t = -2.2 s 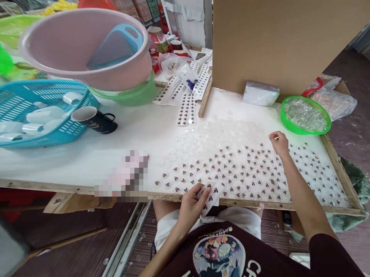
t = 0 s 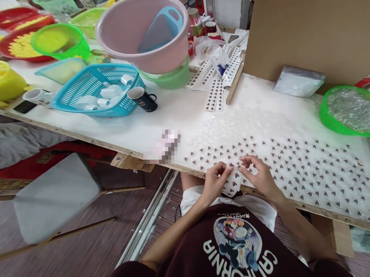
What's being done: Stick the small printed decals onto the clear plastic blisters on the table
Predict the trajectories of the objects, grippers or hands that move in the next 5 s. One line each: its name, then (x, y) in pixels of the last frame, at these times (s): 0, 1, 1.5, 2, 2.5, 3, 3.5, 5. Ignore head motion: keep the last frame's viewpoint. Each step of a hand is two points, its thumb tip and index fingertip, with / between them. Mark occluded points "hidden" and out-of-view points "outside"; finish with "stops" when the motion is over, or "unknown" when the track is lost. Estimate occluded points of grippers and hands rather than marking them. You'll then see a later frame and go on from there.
small dark printed decal: (239, 164) (263, 149) (302, 132) (300, 134) (304, 126) (309, 126) hidden hidden
small dark printed decal: hidden hidden hidden hidden hidden hidden (241, 164) (282, 133)
left hand: (232, 167)/(226, 176) (239, 171)/(230, 180) (238, 171)/(229, 180) (238, 171)/(229, 179) (236, 171)/(227, 179) (234, 169)/(226, 178) (233, 165)/(230, 169) (234, 169)/(228, 178)
right hand: (240, 167)/(240, 165) (264, 146)/(271, 136) (304, 131)/(313, 125) (302, 131)/(308, 125) (305, 126)/(304, 127) (305, 126)/(303, 127) (239, 166)/(241, 169) (283, 131)/(290, 125)

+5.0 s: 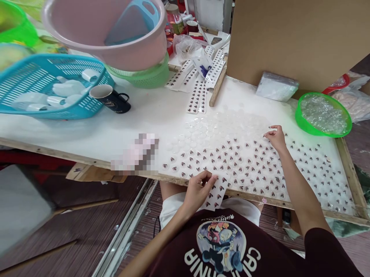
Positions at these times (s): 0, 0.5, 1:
small dark printed decal: (264, 136) (271, 132) (271, 133)

